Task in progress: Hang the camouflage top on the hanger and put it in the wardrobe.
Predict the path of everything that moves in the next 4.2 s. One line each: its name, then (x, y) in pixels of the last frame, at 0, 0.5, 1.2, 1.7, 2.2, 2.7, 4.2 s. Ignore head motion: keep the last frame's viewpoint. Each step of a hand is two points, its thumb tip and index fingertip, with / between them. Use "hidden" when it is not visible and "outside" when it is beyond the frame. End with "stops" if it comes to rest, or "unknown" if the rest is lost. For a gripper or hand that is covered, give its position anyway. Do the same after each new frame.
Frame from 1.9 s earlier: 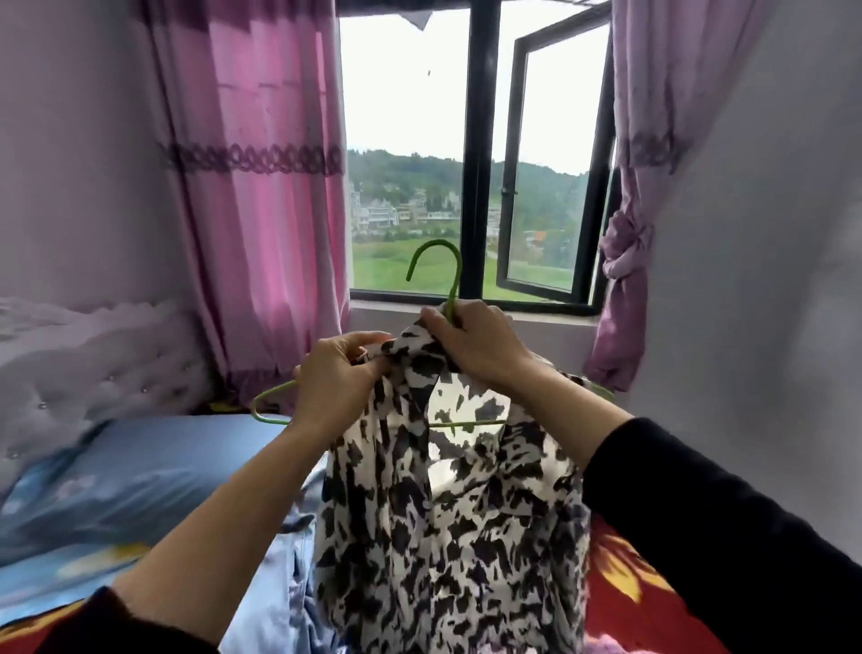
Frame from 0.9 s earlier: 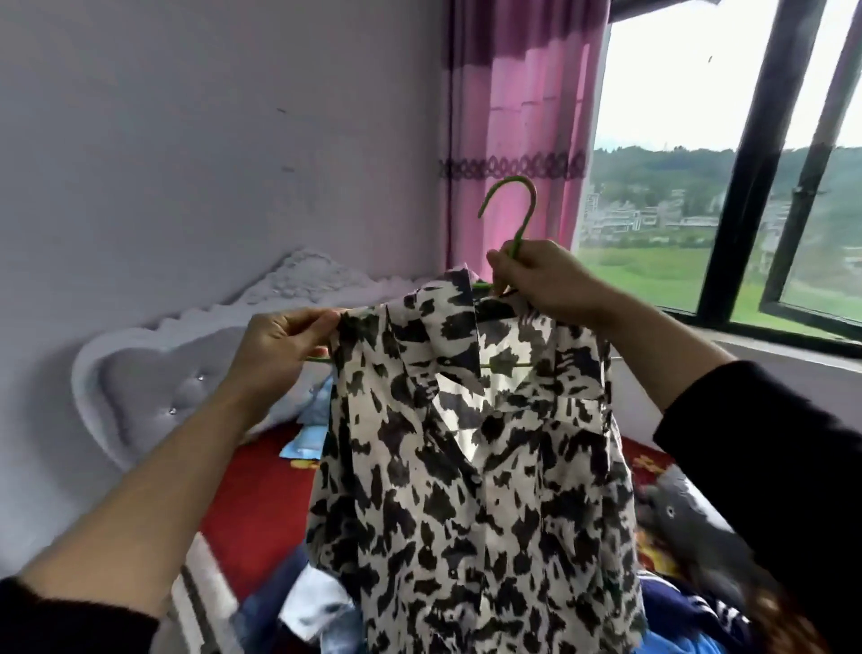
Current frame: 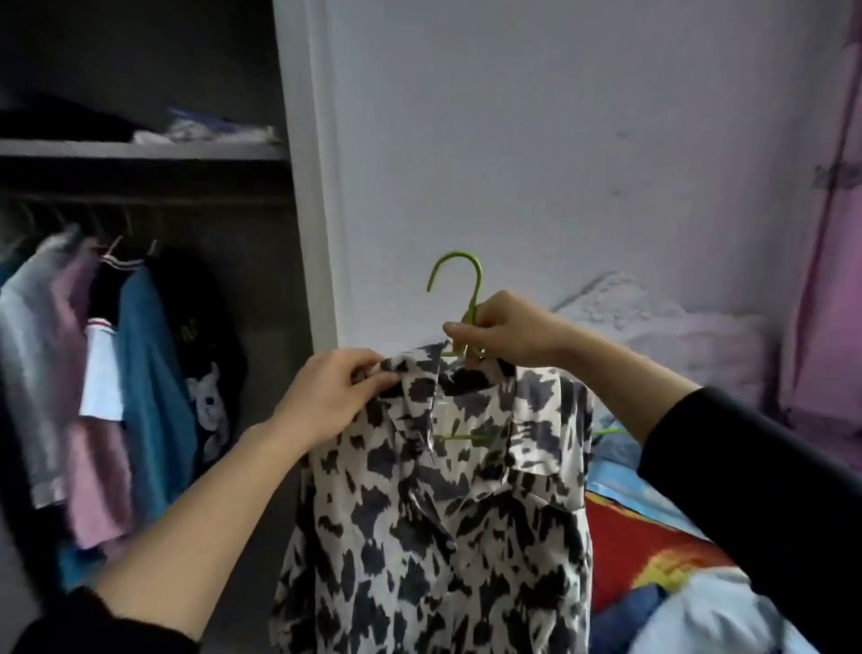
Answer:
camouflage top: (438, 519) (299, 446) (247, 339) (215, 286) (198, 285) (191, 284) (204, 294)
green hanger: (465, 364) (296, 333) (236, 277) (216, 234) (203, 237) (194, 268) (198, 233)
green hanger: hidden hidden (325, 240) (325, 240) (325, 240) (325, 240) (287, 253)
left hand: (399, 371)/(388, 389) (244, 348)/(249, 329) (191, 270)/(191, 256) (176, 222)/(169, 198) (170, 222)/(169, 190) (212, 211)/(206, 188) (252, 212)/(248, 190)
right hand: (445, 324)/(462, 354) (269, 308)/(281, 322) (214, 251)/(220, 260) (207, 221)/(209, 222) (195, 231)/(194, 226) (237, 226)/(241, 220) (272, 222)/(275, 227)

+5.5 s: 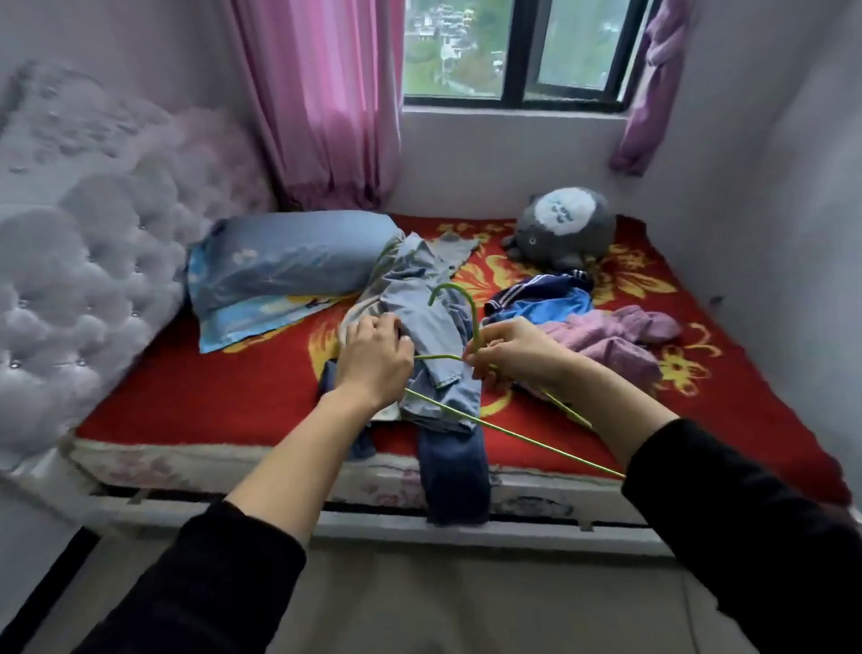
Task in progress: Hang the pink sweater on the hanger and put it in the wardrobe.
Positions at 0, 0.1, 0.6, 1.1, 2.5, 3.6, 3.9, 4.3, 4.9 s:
green hanger: (485, 391) (514, 380) (615, 352) (610, 298) (642, 291) (743, 150) (691, 190) (681, 96) (642, 143)
pink knit sweater: (613, 340) (613, 340) (613, 340) (593, 337) (622, 319) (645, 201) (632, 238) stops
left hand: (403, 337)/(395, 325) (436, 341)/(430, 332) (544, 331)/(536, 329) (538, 334)/(529, 337) (593, 292)/(592, 305) (632, 100)/(637, 110) (601, 170)/(608, 174) (604, 175)/(606, 184) (598, 175)/(605, 177)
right hand: (471, 362)/(465, 365) (505, 361)/(500, 360) (613, 336)/(608, 332) (614, 302)/(613, 302) (630, 292)/(634, 276) (725, 126)/(729, 124) (670, 153)/(688, 164) (729, 53)/(705, 80) (669, 124)/(672, 139)

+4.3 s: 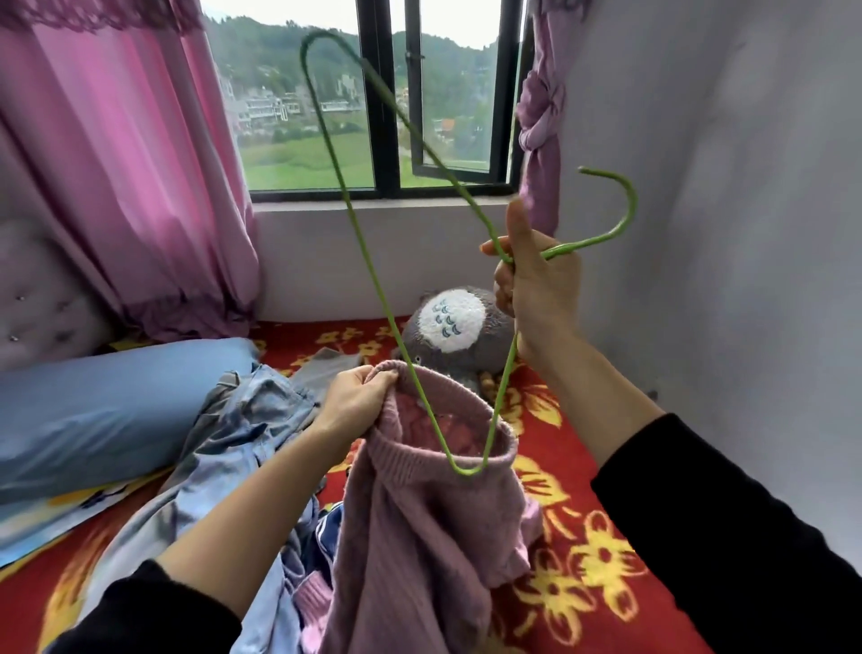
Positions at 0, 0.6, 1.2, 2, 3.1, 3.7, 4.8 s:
green hanger: (451, 276) (429, 332) (453, 402) (443, 378) (100, 322) hidden hidden
pink knit sweater: (424, 526) (418, 530) (415, 522) (414, 524) (281, 565) hidden hidden
left hand: (392, 372)/(402, 382) (377, 377)/(389, 380) (325, 376)/(331, 378) (370, 370)/(361, 372) (17, 488)/outside unknown
right hand: (516, 203)/(485, 250) (469, 297)/(470, 332) (488, 408)/(492, 418) (431, 352)/(458, 365) outside/(55, 316) unknown

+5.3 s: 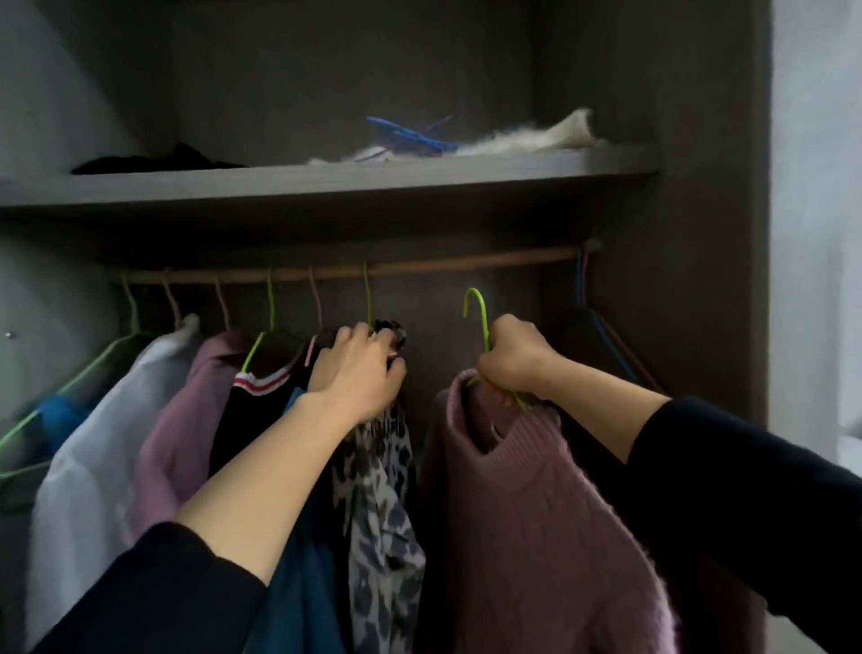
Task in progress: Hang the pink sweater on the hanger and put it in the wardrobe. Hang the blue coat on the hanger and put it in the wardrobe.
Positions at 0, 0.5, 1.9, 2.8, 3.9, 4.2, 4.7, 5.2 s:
camouflage top: (377, 499) (376, 426) (363, 357) (363, 357) hidden hidden hidden hidden
green hanger: (492, 384) (441, 301) (421, 338) (421, 338) hidden hidden hidden hidden
pink knit sweater: (532, 539) (470, 411) (430, 412) (430, 412) hidden hidden hidden hidden
blue hanger: (590, 324) (590, 324) (573, 329) (569, 415) hidden hidden hidden hidden
left hand: (400, 352)/(389, 334) (380, 296)/(376, 254) (448, 290)/(437, 245) (488, 316)/(472, 285) unknown
right hand: (480, 358)/(487, 354) (437, 286)/(443, 282) (568, 302)/(571, 295) (544, 333)/(540, 349) unknown

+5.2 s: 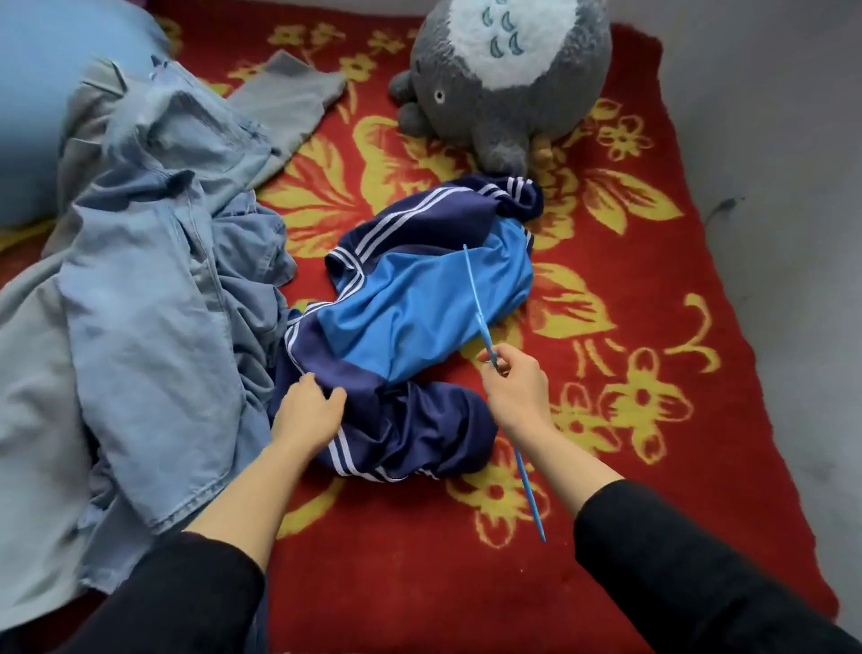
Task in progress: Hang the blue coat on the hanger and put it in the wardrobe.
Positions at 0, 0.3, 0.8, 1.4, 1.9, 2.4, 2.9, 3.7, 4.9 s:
blue hanger: (498, 378) (459, 363) (459, 346) (452, 327) (584, 291) outside hidden (845, 500) (474, 576)
blue coat with striped navy sleeves: (404, 324) (408, 320) (413, 316) (418, 340) (430, 352) (521, 311) (515, 317) (385, 528) outside
left hand: (337, 389)/(323, 394) (338, 364)/(333, 377) (437, 468)/(433, 471) (396, 333)/(401, 284) (364, 222)/(385, 197) unknown
right hand: (488, 366)/(479, 370) (443, 374)/(439, 383) (384, 364)/(420, 372) (450, 363)/(439, 368) (564, 338)/(556, 306) outside unknown

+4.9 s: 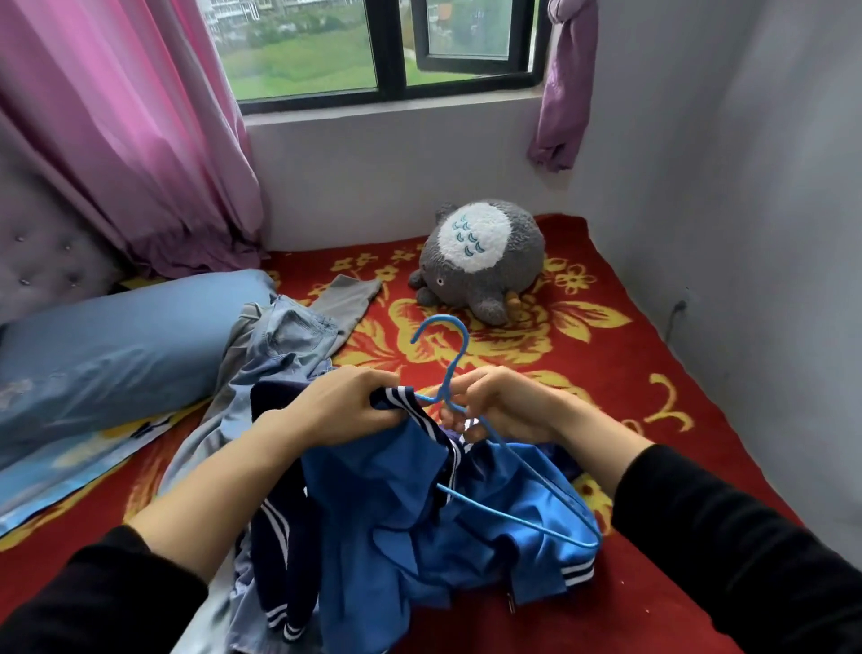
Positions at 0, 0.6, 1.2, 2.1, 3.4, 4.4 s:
blue hanger: (451, 438) (422, 446) (409, 423) (384, 328) (348, 187) hidden
blue coat with striped navy sleeves: (404, 512) (392, 525) (397, 507) (416, 476) (421, 394) hidden
left hand: (405, 409)/(383, 407) (397, 404)/(332, 421) (375, 385)/(308, 407) (350, 309)/(320, 353) (236, 221)/(240, 216) unknown
right hand: (466, 416)/(426, 416) (438, 416)/(430, 415) (535, 363)/(525, 358) (508, 315)/(518, 321) (480, 123)/(484, 156) unknown

